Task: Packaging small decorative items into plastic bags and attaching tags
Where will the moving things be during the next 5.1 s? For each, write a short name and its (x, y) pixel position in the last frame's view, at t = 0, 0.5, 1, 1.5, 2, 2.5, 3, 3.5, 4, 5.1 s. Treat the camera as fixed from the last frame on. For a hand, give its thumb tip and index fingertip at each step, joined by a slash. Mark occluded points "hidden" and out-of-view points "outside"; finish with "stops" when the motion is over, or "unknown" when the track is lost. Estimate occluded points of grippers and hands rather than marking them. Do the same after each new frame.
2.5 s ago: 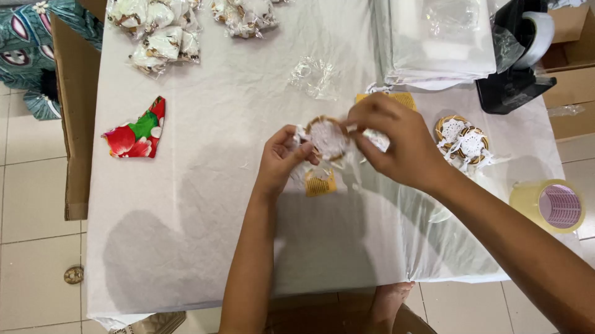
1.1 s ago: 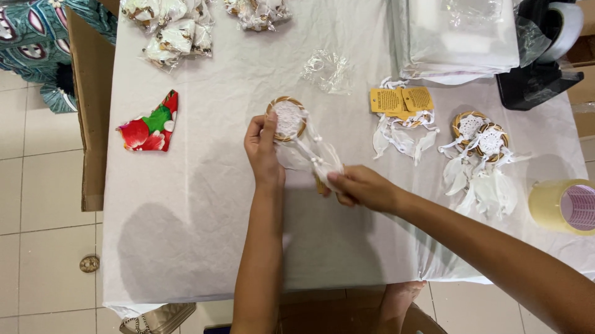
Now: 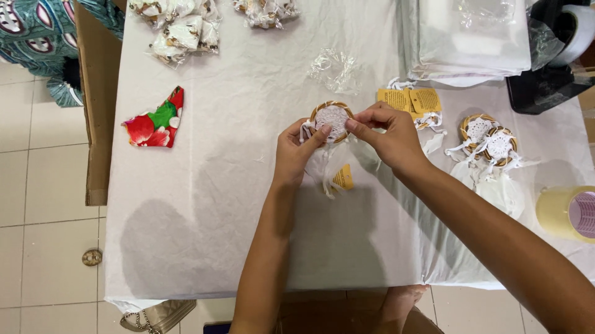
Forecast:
small dreamcatcher with wicker ring, white lace and feathers: (332, 122) (332, 125) (338, 134) (339, 133) (354, 118) (373, 112) (351, 123) (362, 103) (359, 113) (305, 113)
left hand: (334, 126)/(328, 124) (338, 126)/(328, 119) (339, 133)/(330, 127) (321, 122)/(321, 119) (327, 136)/(314, 102) (301, 145)/(297, 141) (345, 156)/(323, 105) (348, 164)/(343, 150) (332, 162)/(298, 102) (296, 119)/(293, 118)
right hand: (345, 125)/(350, 119) (345, 128)/(350, 125) (349, 128)/(354, 123) (350, 128)/(356, 129) (364, 111)/(372, 113) (383, 96)/(388, 101) (360, 109)/(366, 109) (374, 86)/(378, 93) (369, 99)/(375, 102) (350, 147)/(358, 171)

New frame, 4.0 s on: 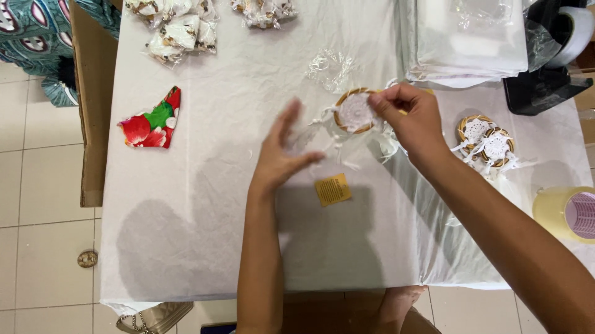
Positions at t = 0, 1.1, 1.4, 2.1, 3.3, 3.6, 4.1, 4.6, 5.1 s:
small dreamcatcher with wicker ring, white lace and feathers: (357, 110) (303, 111) (299, 109) (293, 108) (330, 46) (326, 51) (319, 51) (323, 51) (327, 54)
left hand: (330, 159)/(296, 99) (294, 117)/(291, 115) (292, 115)/(289, 114) (286, 114)/(285, 113) (321, 50)/(321, 64) (317, 58)/(315, 61) (311, 57)/(310, 61) (315, 56)/(313, 62) (321, 58)/(319, 64)
right hand: (366, 96)/(372, 100) (348, 144)/(356, 169) (372, 171)/(373, 149) (372, 185)/(369, 165) (369, 139)/(366, 140) (384, 110)/(379, 101) (380, 102)/(372, 98) (362, 108)/(354, 106) (363, 114)/(356, 112)

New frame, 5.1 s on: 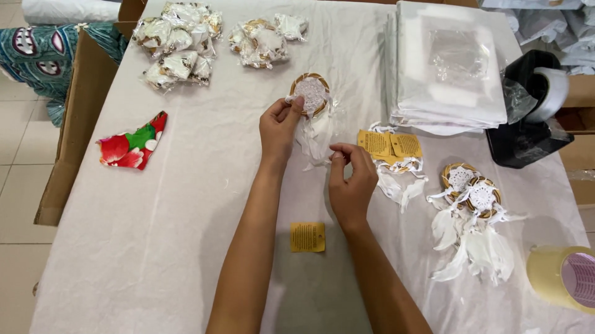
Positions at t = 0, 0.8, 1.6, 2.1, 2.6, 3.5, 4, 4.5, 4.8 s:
small dreamcatcher with wicker ring, white lace and feathers: (310, 95) (319, 101) (346, 110) (347, 108) (357, 103) (335, 115) (293, 101) (262, 91) (264, 91)
left hand: (303, 98)/(302, 103) (307, 105)/(306, 102) (308, 131)/(307, 123) (290, 113)/(287, 97) (311, 121)/(316, 136) (304, 103)/(305, 86) (281, 96)/(280, 96) (244, 89)/(246, 90) (247, 88)/(248, 90)
right hand: (338, 153)/(331, 150) (348, 115)/(351, 102) (359, 113)/(361, 116) (360, 112)/(361, 117) (371, 111)/(372, 116) (351, 123)/(354, 120) (333, 129)/(333, 124) (364, 117)/(364, 121) (358, 117)/(364, 129)

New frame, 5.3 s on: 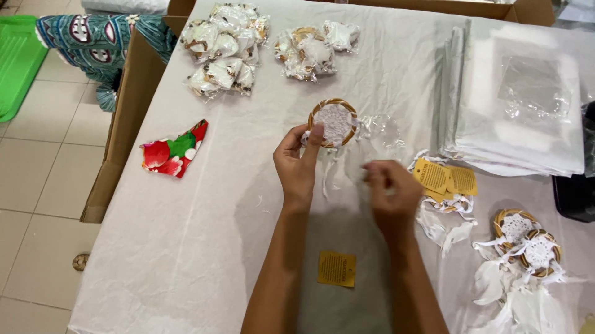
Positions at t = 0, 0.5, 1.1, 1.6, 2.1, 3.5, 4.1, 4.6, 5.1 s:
small dreamcatcher with wicker ring, white lace and feathers: (333, 122) (327, 119) (318, 118) (309, 116) (306, 114) (326, 128) (316, 124) (318, 122) (390, 156)
left hand: (322, 127)/(318, 126) (316, 125)/(314, 124) (310, 123)/(307, 123) (300, 122)/(299, 122) (297, 119)/(295, 121) (313, 123)/(312, 124) (302, 122)/(302, 124) (306, 120)/(305, 122) (364, 163)/(362, 150)
right hand: (369, 163)/(364, 171) (354, 169)/(343, 173) (371, 165)/(363, 171) (382, 169)/(377, 172) (381, 173)/(378, 172) (386, 165)/(388, 161) (425, 168)/(422, 160) (429, 162)/(420, 167) (412, 161)/(407, 164)

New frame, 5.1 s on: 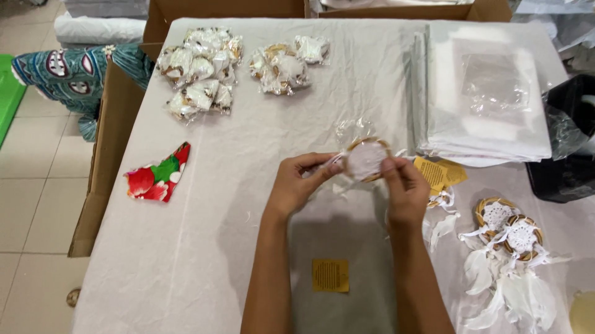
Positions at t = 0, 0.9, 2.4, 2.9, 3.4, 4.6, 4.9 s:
small dreamcatcher with wicker ring, white lace and feathers: (366, 159) (376, 159) (342, 185) (344, 181) (337, 177) (332, 171) (337, 175)
yellow paper hang tag with barcode: (430, 173) (430, 173) (430, 173) (430, 173) (430, 173) (398, 161) (351, 178)
left hand: (342, 169)/(339, 156) (290, 173)/(286, 162) (345, 164)/(342, 163) (341, 161)/(337, 160) (335, 155)/(330, 156) (329, 154)/(327, 153) (337, 160)/(337, 157)
right hand: (388, 162)/(384, 165) (395, 157)/(390, 162) (344, 183)/(350, 189) (329, 181)/(333, 177) (338, 177)/(339, 181) (419, 161)/(419, 160) (363, 171)/(361, 167)

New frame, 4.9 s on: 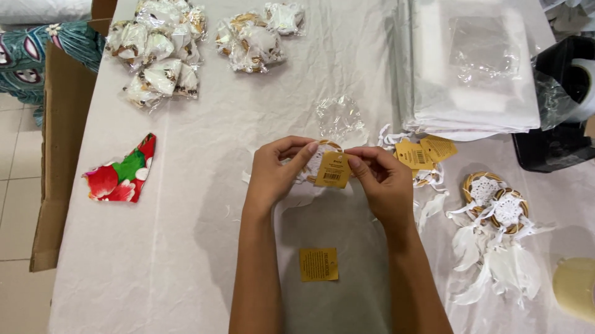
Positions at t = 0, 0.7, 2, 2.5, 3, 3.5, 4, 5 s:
small dreamcatcher with wicker ring, white lace and feathers: (320, 161) (325, 171) (331, 164) (335, 161) (335, 165) (335, 167) (339, 168) (341, 173)
yellow paper hang tag with barcode: (333, 170) (330, 173) (343, 169) (360, 163) (376, 155) (360, 195) (360, 197) (353, 172)
left hand: (319, 145)/(319, 141) (329, 151)/(333, 152) (329, 154)/(327, 142) (325, 155)/(323, 141) (335, 153)/(336, 141) (347, 161)/(345, 146) (350, 154)/(348, 146) (348, 157)/(357, 146)
right hand: (347, 155)/(345, 151) (341, 157)/(344, 158) (358, 152)/(361, 151) (377, 147)/(374, 140) (398, 148)/(389, 144) (345, 161)/(353, 156) (341, 168)/(350, 164) (364, 146)/(374, 148)

